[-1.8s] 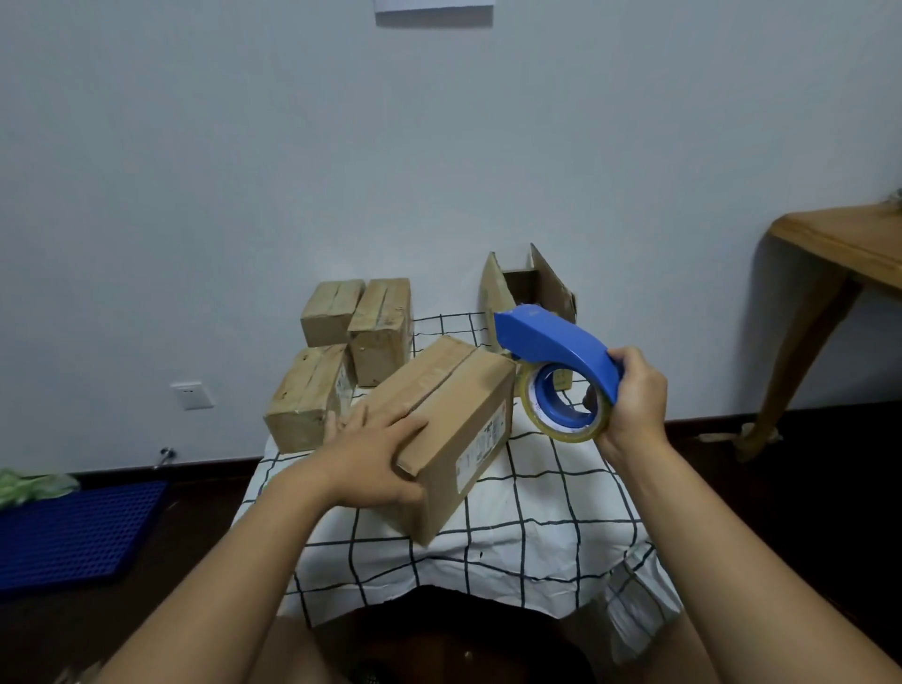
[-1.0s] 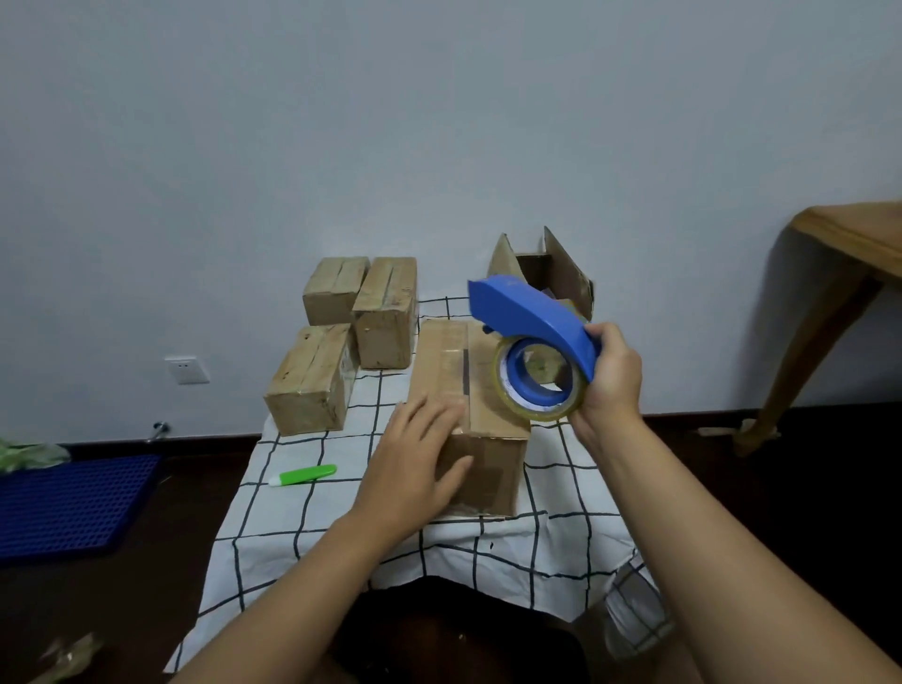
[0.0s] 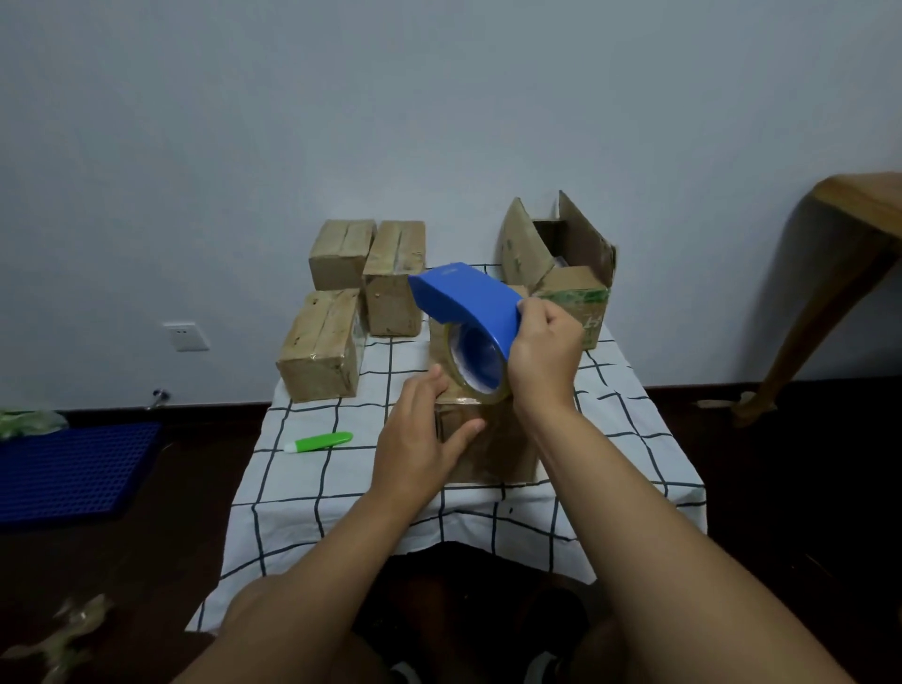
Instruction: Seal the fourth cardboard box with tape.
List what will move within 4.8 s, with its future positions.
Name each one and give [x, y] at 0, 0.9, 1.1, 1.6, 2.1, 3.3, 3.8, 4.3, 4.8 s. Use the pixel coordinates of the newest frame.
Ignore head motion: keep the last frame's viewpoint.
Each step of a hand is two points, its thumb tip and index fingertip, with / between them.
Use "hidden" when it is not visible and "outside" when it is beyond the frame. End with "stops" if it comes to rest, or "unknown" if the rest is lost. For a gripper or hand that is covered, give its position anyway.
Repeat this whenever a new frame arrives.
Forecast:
blue tape dispenser with tape roll: [469, 322] [524, 307] [584, 334] [591, 351] [595, 369] [639, 348] [639, 342] [627, 341] [633, 349]
closed cardboard box with white label: [485, 399] [492, 378] stops
left hand: [483, 420]/[446, 378] [483, 406]/[453, 367] [448, 375]/[447, 348] [506, 349]/[514, 374] [484, 364]/[493, 372] [434, 362]/[435, 386] [440, 361]/[436, 379] [431, 367]/[429, 383] [435, 373]/[428, 383]
right hand: [526, 311]/[529, 336] [581, 294]/[576, 312] [631, 310]/[630, 326] [628, 321]/[628, 337] [635, 326]/[620, 343] [661, 285]/[651, 317] [661, 283]/[654, 315] [641, 282]/[637, 313] [647, 293]/[648, 320]

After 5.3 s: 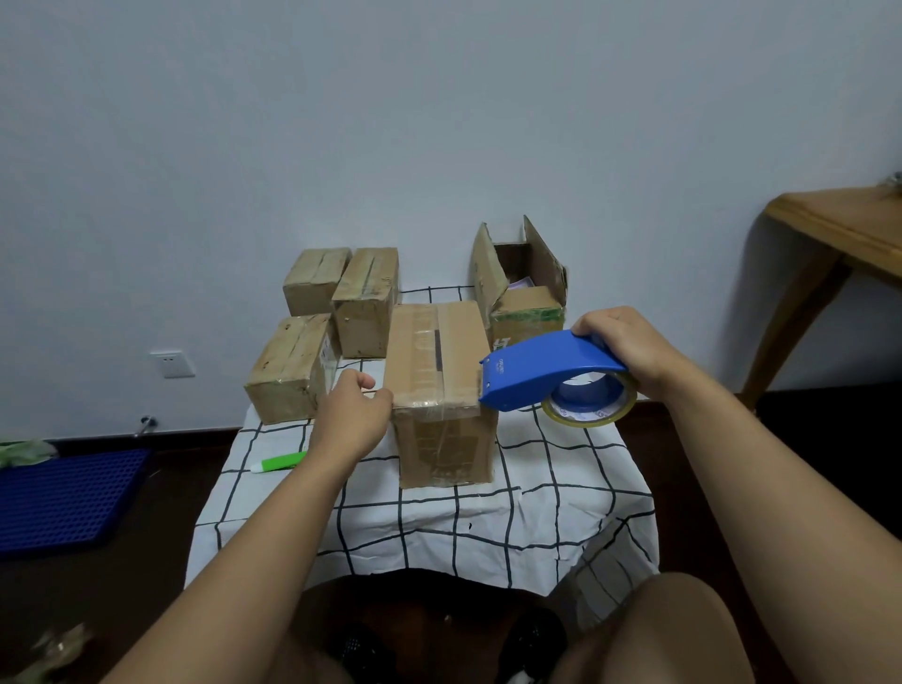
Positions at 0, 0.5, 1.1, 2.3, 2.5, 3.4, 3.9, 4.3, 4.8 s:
blue tape dispenser with tape roll: [558, 377] [561, 379] [584, 380] [573, 385] [554, 351] [522, 322] [451, 319] [448, 327] [451, 327]
left hand: [381, 389]/[374, 385] [480, 429]/[476, 392] [488, 432]/[478, 400] [481, 434]/[487, 389] [489, 430]/[493, 390] [469, 417]/[504, 386] [384, 394]/[396, 391] [374, 412]/[382, 394] [375, 429]/[385, 409]
right hand: [573, 326]/[573, 350] [578, 331]/[576, 355] [605, 334]/[603, 359] [581, 343]/[606, 365] [586, 317]/[603, 345] [568, 295]/[563, 324] [494, 295]/[489, 309] [491, 301]/[483, 315] [494, 303]/[482, 315]

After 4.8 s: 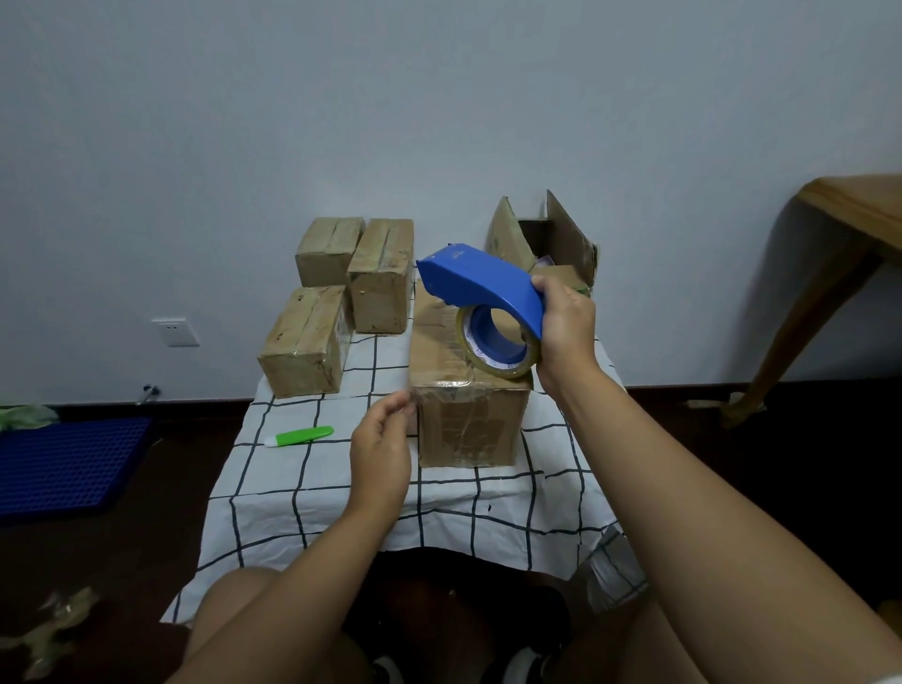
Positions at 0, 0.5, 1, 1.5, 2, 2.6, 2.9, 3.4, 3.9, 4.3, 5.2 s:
blue tape dispenser with tape roll: [483, 303] [484, 304] [481, 305] [481, 303] [483, 303] [477, 305] [479, 304] [517, 284] [593, 294] [589, 299] [574, 296]
left hand: [399, 407]/[410, 387] [432, 377]/[415, 365] [428, 394]/[426, 374] [428, 384]/[427, 381] [410, 391]/[413, 364] [416, 389]/[413, 361] [408, 397]/[416, 382] [456, 401]/[425, 350] [527, 382]/[519, 379] [519, 398]/[509, 379] [494, 394]/[514, 367]
right hand: [531, 279]/[517, 292] [531, 280]/[520, 292] [526, 281]/[515, 293] [529, 281]/[518, 293] [529, 282]/[519, 295] [522, 283]/[512, 297] [525, 284]/[514, 297] [565, 270]/[557, 282] [647, 284]/[640, 298] [640, 287]/[631, 295] [626, 281]/[616, 291]

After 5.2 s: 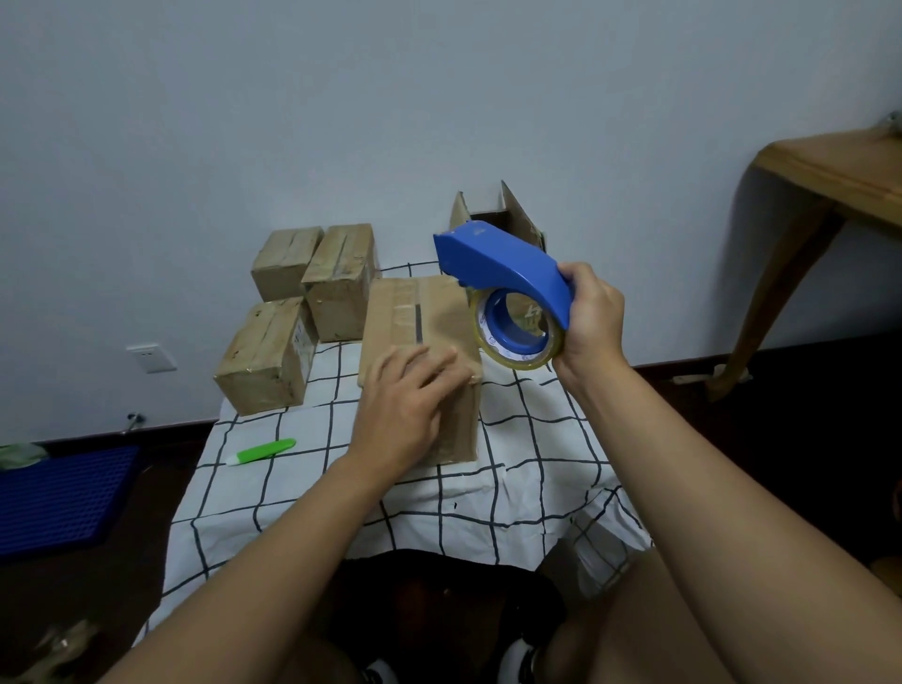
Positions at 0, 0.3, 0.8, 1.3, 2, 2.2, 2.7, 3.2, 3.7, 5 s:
blue tape dispenser with tape roll: [506, 288] [466, 287] [454, 298] [457, 297] [455, 298] [459, 300] [479, 294] [522, 262] [539, 266] [485, 286]
closed cardboard box with white label: [421, 371] [417, 372] [417, 374] [413, 373] [416, 375] [419, 374] [415, 374] [399, 371] [408, 372] [434, 378]
left hand: [440, 394]/[458, 364] [437, 390]/[421, 366] [417, 391]/[421, 363] [460, 382]/[423, 379] [401, 389]/[425, 353] [394, 388]/[390, 350] [341, 394]/[389, 350] [427, 385]/[417, 352] [470, 395]/[471, 350] [396, 397]/[401, 374]
right hand: [556, 268]/[544, 279] [512, 266]/[500, 275] [500, 270]/[494, 301] [504, 277]/[498, 304] [503, 276]/[492, 301] [507, 277]/[496, 296] [526, 278]/[518, 293] [576, 255]/[572, 268] [591, 256]/[583, 266] [536, 263]/[522, 271]

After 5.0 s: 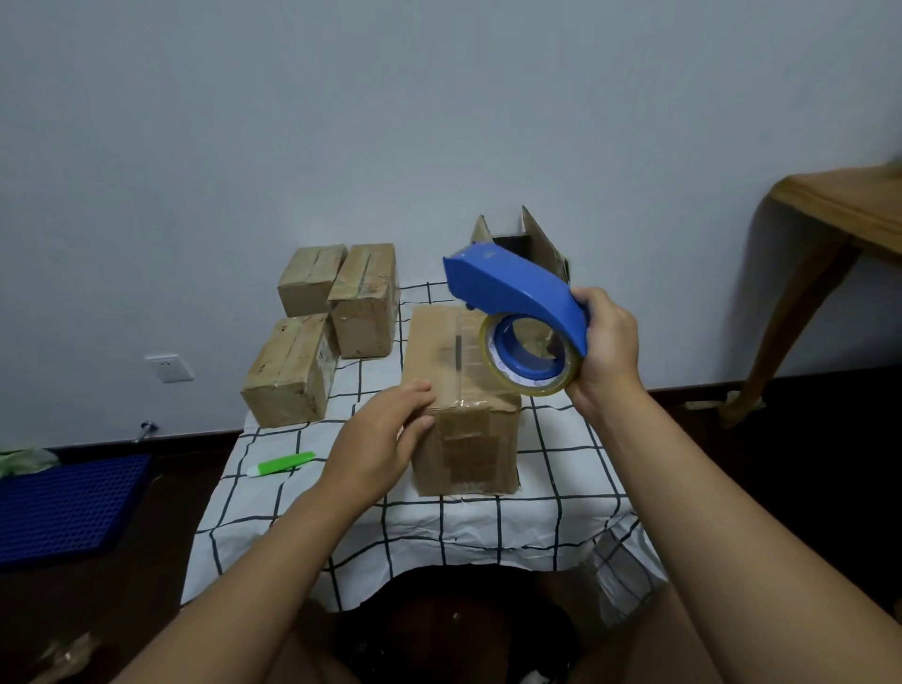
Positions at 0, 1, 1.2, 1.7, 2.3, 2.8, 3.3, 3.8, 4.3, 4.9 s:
blue tape dispenser with tape roll: [520, 312] [490, 352] [492, 359] [541, 361] [585, 374] [583, 369] [585, 364] [583, 372] [589, 374] [607, 386]
left hand: [427, 418]/[431, 395] [410, 356]/[417, 361] [406, 378]/[418, 371] [382, 345]/[374, 354] [397, 389]/[399, 400] [396, 384]/[389, 400] [406, 396]/[400, 406] [404, 391]/[387, 381] [475, 431]/[469, 401] [518, 440]/[469, 411]
right hand: [571, 291]/[557, 298] [531, 311]/[516, 329] [528, 310]/[512, 334] [564, 301]/[567, 342] [591, 314]/[607, 354] [587, 305]/[592, 344] [581, 302]/[586, 338] [580, 314]/[587, 345] [586, 316]/[597, 347] [611, 331]/[638, 357]

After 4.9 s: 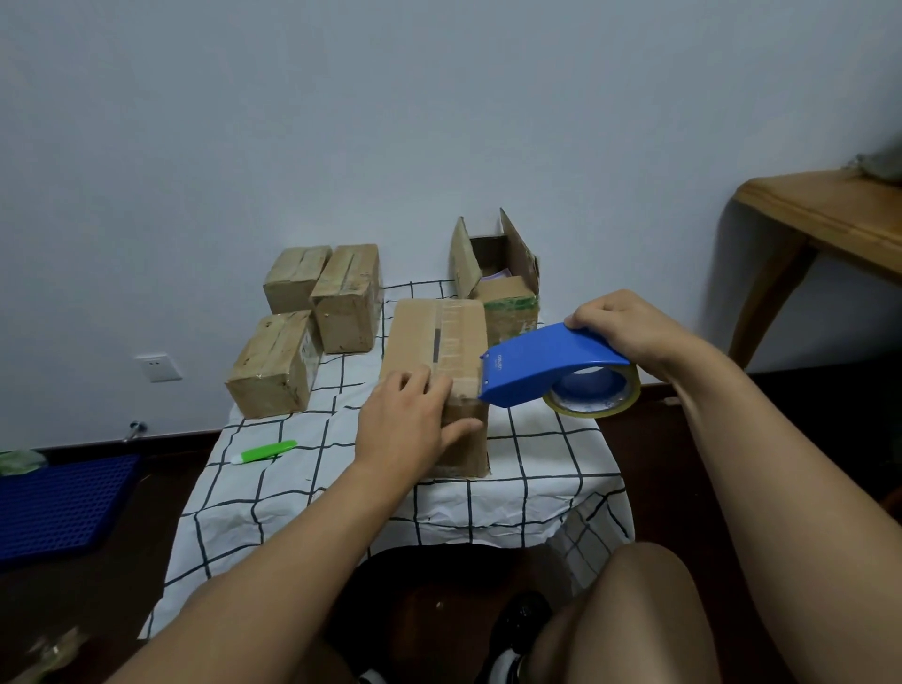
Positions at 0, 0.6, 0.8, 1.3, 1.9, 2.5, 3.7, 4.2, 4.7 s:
blue tape dispenser with tape roll: [560, 368] [571, 373] [571, 377] [569, 376] [571, 381] [563, 377] [539, 325] [518, 320] [506, 313]
left hand: [479, 420]/[435, 394] [476, 417]/[440, 390] [472, 419]/[465, 374] [492, 425]/[471, 380] [487, 429]/[476, 377] [466, 419]/[480, 365] [488, 413]/[498, 370] [479, 413]/[495, 381] [474, 414]/[495, 386]
right hand: [564, 318]/[586, 341] [580, 324]/[586, 355] [580, 329]/[592, 357] [580, 329]/[586, 359] [555, 330]/[578, 358] [539, 321]/[562, 343] [581, 297]/[588, 334] [560, 294]/[556, 327] [548, 287]/[539, 316]

